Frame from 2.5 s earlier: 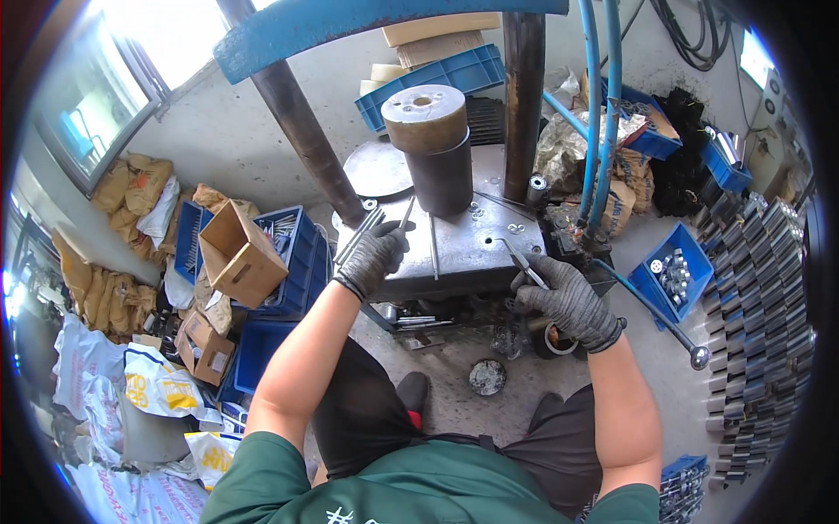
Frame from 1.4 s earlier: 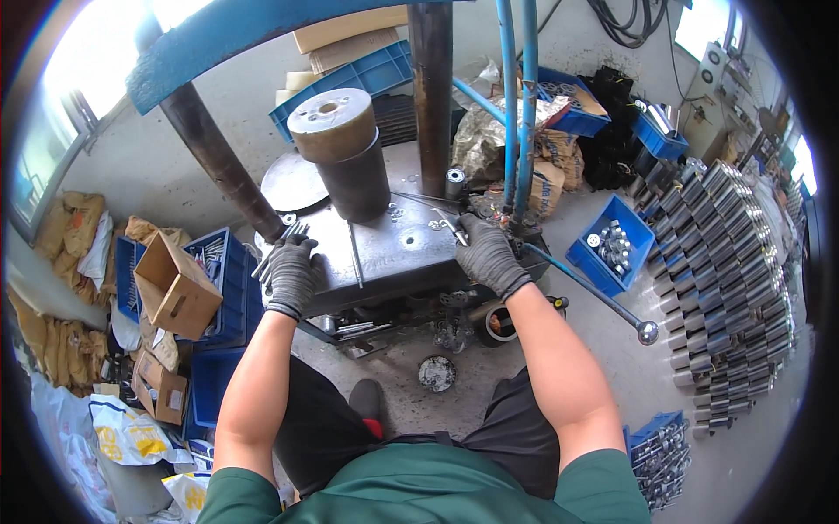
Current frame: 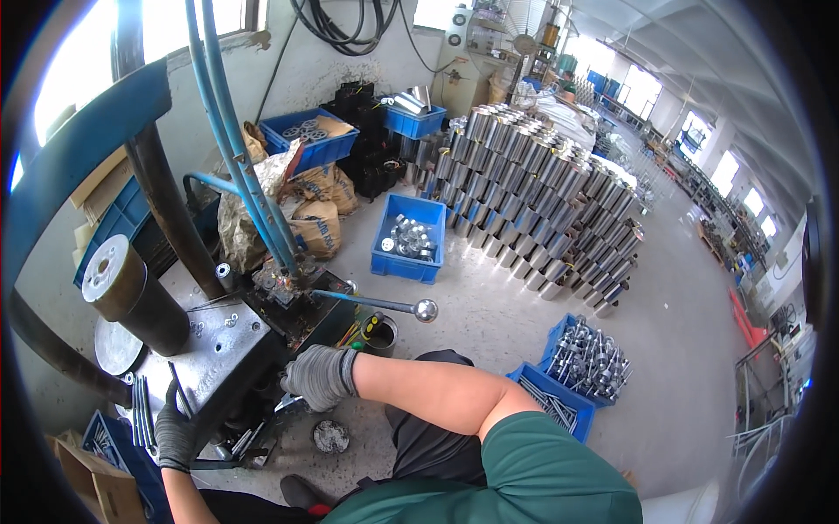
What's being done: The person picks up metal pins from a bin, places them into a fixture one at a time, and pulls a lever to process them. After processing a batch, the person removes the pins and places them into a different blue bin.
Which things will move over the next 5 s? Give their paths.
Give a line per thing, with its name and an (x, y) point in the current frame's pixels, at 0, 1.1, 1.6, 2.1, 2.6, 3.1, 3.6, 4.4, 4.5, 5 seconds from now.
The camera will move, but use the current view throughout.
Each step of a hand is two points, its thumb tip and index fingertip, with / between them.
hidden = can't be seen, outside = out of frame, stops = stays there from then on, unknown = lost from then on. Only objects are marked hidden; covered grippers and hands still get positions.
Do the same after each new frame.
metal circlip pliers: (287, 401) (481, 265) (519, 250) (506, 255) (479, 259) (442, 300) (396, 334) (370, 349) (349, 348) (250, 307)
long steel pin: (181, 389) (169, 390) (157, 379) (161, 382) (164, 373) (167, 373) (192, 345) (227, 392) (227, 390) (204, 362)
left hand: (196, 417)/(172, 382) (148, 376)/(142, 367) (171, 376)/(169, 373) (175, 381)/(172, 373) (175, 368)/(173, 363) (173, 365)/(173, 360) (200, 349)/(197, 338) (241, 385)/(224, 373) (243, 388)/(221, 381) (220, 351)/(216, 350)
right hand: (316, 397)/(303, 389) (505, 244)/(498, 250) (496, 249)/(507, 250) (498, 253)/(502, 255) (468, 268)/(468, 272) (449, 317)/(457, 316) (415, 346)/(412, 334) (395, 359)/(399, 352) (371, 361)/(372, 354) (266, 332)/(262, 315)

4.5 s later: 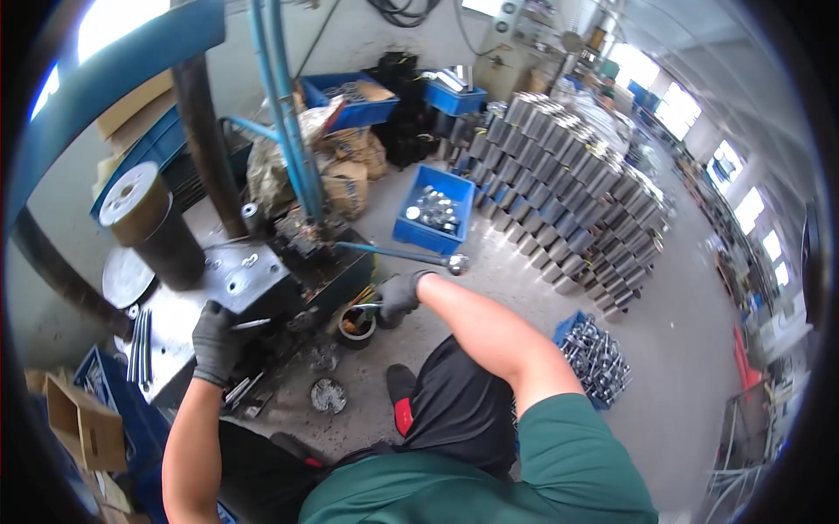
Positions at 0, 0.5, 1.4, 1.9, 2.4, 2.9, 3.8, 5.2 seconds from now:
metal circlip pliers: (368, 305) (279, 245) (219, 274) (263, 264) (266, 261) (260, 267) (245, 274) (333, 283)
long steel pin: (239, 327) (219, 291) (197, 294) (194, 297) (196, 306) (196, 311) (189, 306) (294, 342)
left hand: (255, 329)/(233, 319) (239, 286)/(235, 285) (218, 300)/(217, 302) (205, 295)/(203, 301) (204, 293)/(207, 296) (205, 299)/(204, 301) (199, 307)/(201, 316) (297, 351)/(294, 348)
right hand: (389, 321)/(390, 314) (291, 272)/(290, 255) (224, 292)/(224, 277) (257, 270)/(255, 258) (265, 268)/(265, 255) (275, 281)/(252, 252) (259, 300)/(233, 288) (361, 297)/(344, 284)

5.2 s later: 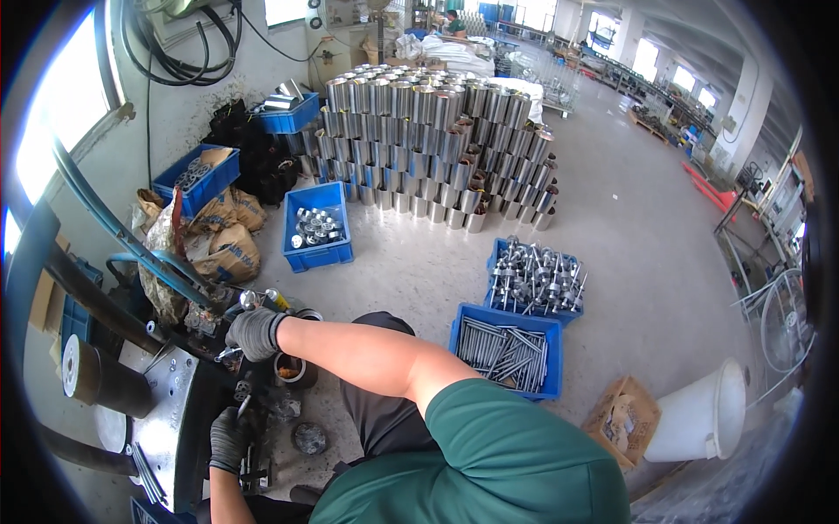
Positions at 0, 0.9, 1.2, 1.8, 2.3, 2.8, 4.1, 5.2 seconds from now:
metal circlip pliers: (229, 352) (223, 358) (218, 364) (233, 371) (234, 389) (228, 392) (525, 222) (548, 246)
long steel pin: (240, 413) (202, 397) (196, 397) (204, 405) (209, 397) (202, 392) (250, 396) (294, 420)
left hand: (246, 419)/(244, 417) (205, 403)/(210, 396) (200, 405)/(197, 397) (208, 411)/(201, 387) (202, 407)/(209, 391) (198, 408)/(204, 385) (249, 401)/(252, 382) (298, 425)/(294, 419)
right hand: (254, 352)/(240, 348) (243, 363)/(219, 346) (237, 368)/(212, 351) (241, 375)/(229, 364) (250, 393)/(227, 385) (244, 397)/(220, 391) (510, 224)/(513, 217) (532, 240)/(538, 236)

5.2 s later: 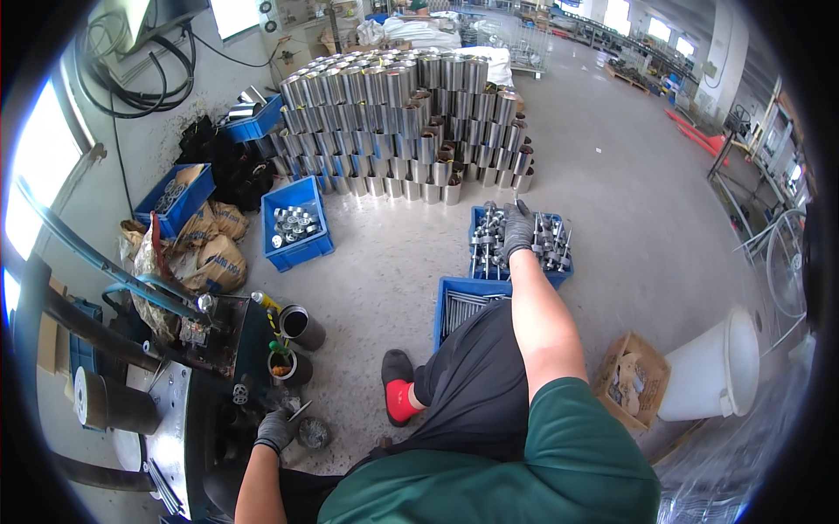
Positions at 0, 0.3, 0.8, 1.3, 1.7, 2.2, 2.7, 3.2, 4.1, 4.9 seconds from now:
metal circlip pliers: (522, 207) (518, 211) (499, 203) (481, 200) (478, 201) (473, 185) (491, 187) (510, 193) (519, 181) (488, 171)
right hand: (503, 203)/(510, 198) (502, 205)/(503, 205) (491, 202)/(493, 203) (476, 206)/(478, 203) (471, 208)/(475, 205) (464, 194)/(472, 184) (478, 189)/(486, 184) (496, 189)/(505, 187) (505, 181)/(518, 174) (475, 181)/(484, 170)

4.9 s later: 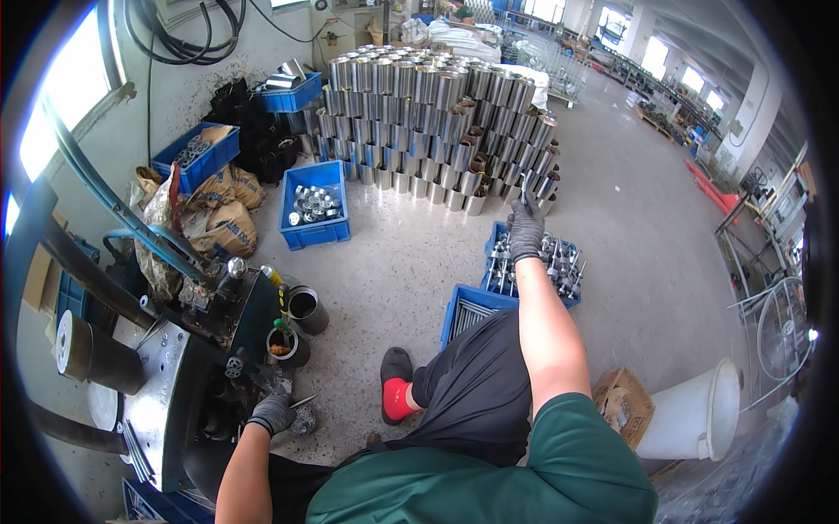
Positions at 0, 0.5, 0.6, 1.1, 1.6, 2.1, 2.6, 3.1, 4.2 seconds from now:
metal circlip pliers: (527, 191) (503, 190) (501, 191) (545, 189) (539, 188) (513, 185) (487, 181) (490, 178) (523, 186)
right hand: (513, 199)/(522, 190) (494, 199)/(502, 189) (491, 200)/(499, 193) (528, 194)/(537, 189) (523, 193)/(532, 186) (501, 194)/(509, 185) (477, 193)/(487, 181) (479, 190)/(488, 178) (509, 182)/(527, 176)

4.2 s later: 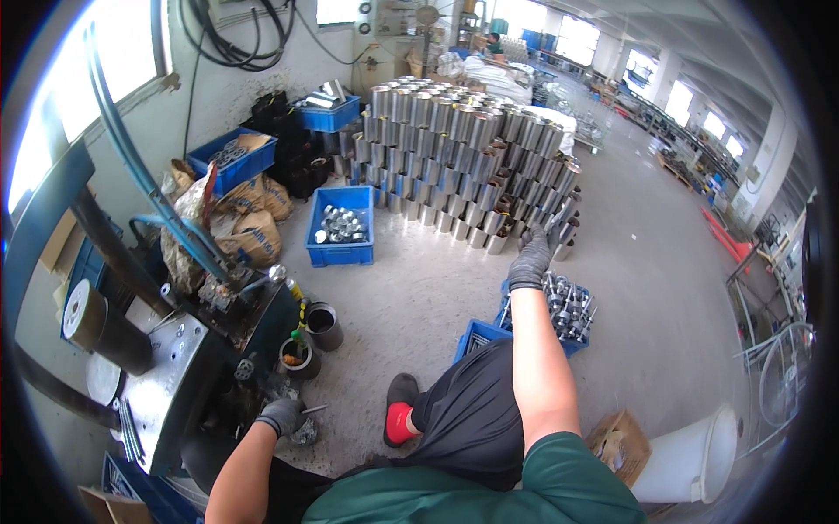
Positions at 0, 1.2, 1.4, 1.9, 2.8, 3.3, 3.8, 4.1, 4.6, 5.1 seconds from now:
metal circlip pliers: (547, 229) (201, 346) (201, 347) (195, 338) (197, 339) (182, 366) (180, 369) (188, 353) (197, 340) (207, 359)
long steel pin: (304, 411) (133, 398) (133, 393) (139, 384) (174, 365) (156, 379) (156, 380) (155, 369) (169, 375) (181, 382)
left hand: (304, 417)/(302, 414) (123, 394)/(134, 385) (118, 390)/(132, 377) (130, 375)/(146, 366) (183, 368)/(187, 368) (160, 368)/(167, 370) (160, 369)/(163, 370) (157, 367)/(164, 362) (171, 381)/(164, 359) (174, 380)/(184, 368)
right hand: (534, 224)/(551, 220) (205, 347)/(197, 337) (207, 351)/(199, 343) (195, 355)/(188, 344) (195, 364)/(192, 344) (204, 369)/(174, 353) (203, 365)/(173, 359) (202, 352)/(179, 344) (207, 347)/(193, 329) (219, 363)/(205, 353)

